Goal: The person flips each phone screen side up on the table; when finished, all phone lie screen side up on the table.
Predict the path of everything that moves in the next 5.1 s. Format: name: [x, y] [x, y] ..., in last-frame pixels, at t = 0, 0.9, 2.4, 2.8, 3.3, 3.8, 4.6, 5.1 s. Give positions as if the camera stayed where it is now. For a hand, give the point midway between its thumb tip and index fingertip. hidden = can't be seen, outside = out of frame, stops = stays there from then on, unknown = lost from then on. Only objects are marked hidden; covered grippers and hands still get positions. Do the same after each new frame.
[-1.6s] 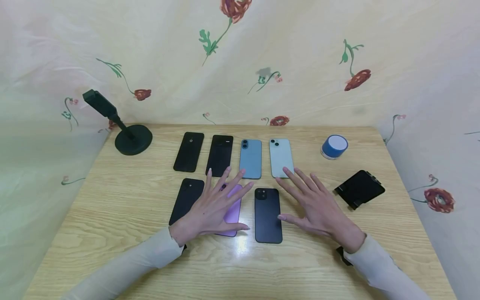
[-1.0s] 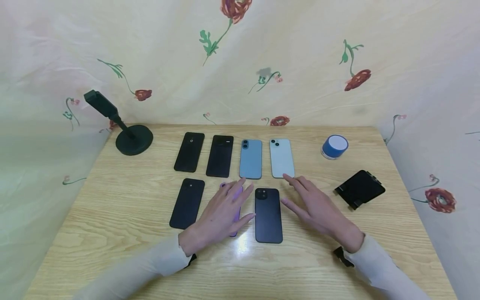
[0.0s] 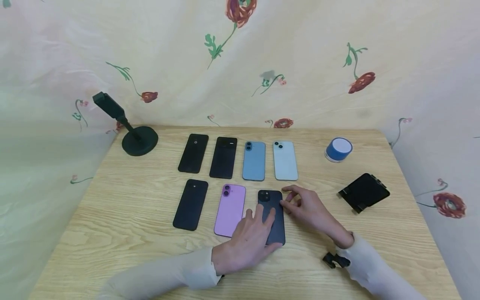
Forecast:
left hand: [286, 227] [291, 228] [288, 224] [283, 216] [274, 211] [271, 212] [271, 216] [272, 216]

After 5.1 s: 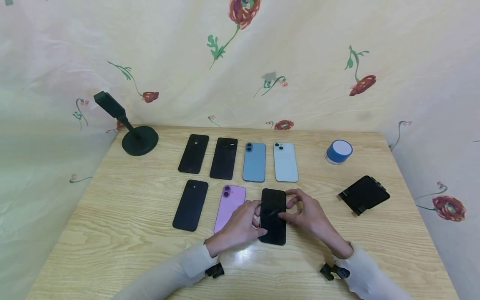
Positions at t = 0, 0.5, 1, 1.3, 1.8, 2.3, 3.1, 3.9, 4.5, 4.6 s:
left hand: [272, 217] [271, 216] [271, 218] [266, 216] [249, 213] [239, 213] [245, 224] stops
right hand: [291, 203] [292, 203] [288, 198] [278, 197] [262, 197] [253, 193] stops

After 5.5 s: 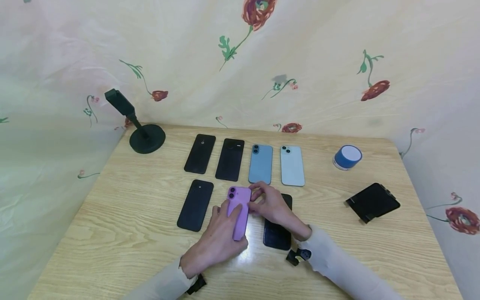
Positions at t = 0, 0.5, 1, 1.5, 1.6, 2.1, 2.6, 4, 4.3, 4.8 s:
left hand: [250, 220] [251, 219] [250, 217] [250, 214] [249, 213] [245, 210] [239, 208] [235, 208] stops

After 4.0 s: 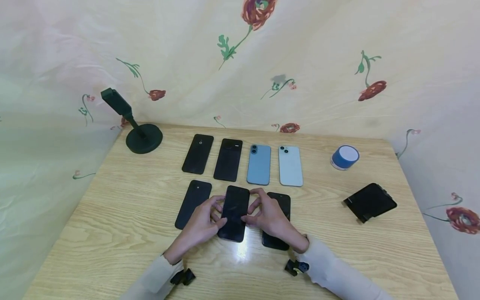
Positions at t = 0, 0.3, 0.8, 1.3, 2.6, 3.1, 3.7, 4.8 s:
left hand: [234, 209] [234, 209] [234, 210] [235, 210] [219, 205] [210, 205] [205, 211] [204, 215]
right hand: [254, 205] [254, 205] [254, 205] [255, 205] [222, 197] [217, 194] stops

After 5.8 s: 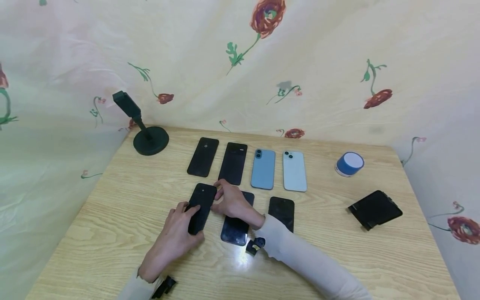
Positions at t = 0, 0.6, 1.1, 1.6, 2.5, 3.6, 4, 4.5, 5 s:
left hand: [208, 219] [209, 217] [212, 215] [210, 209] [202, 202] [196, 204] [196, 205] [197, 208] [200, 205]

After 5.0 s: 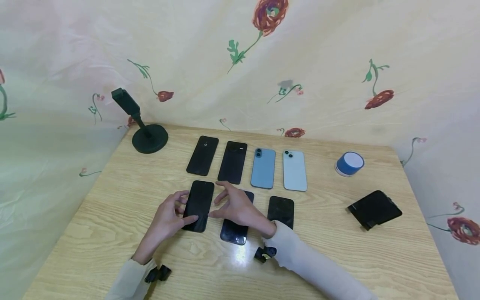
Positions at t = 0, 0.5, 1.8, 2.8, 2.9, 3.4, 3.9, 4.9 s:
left hand: [200, 205] [211, 194] [286, 182] [312, 185] stops
right hand: [221, 197] [244, 191] [310, 167] [317, 156] stops

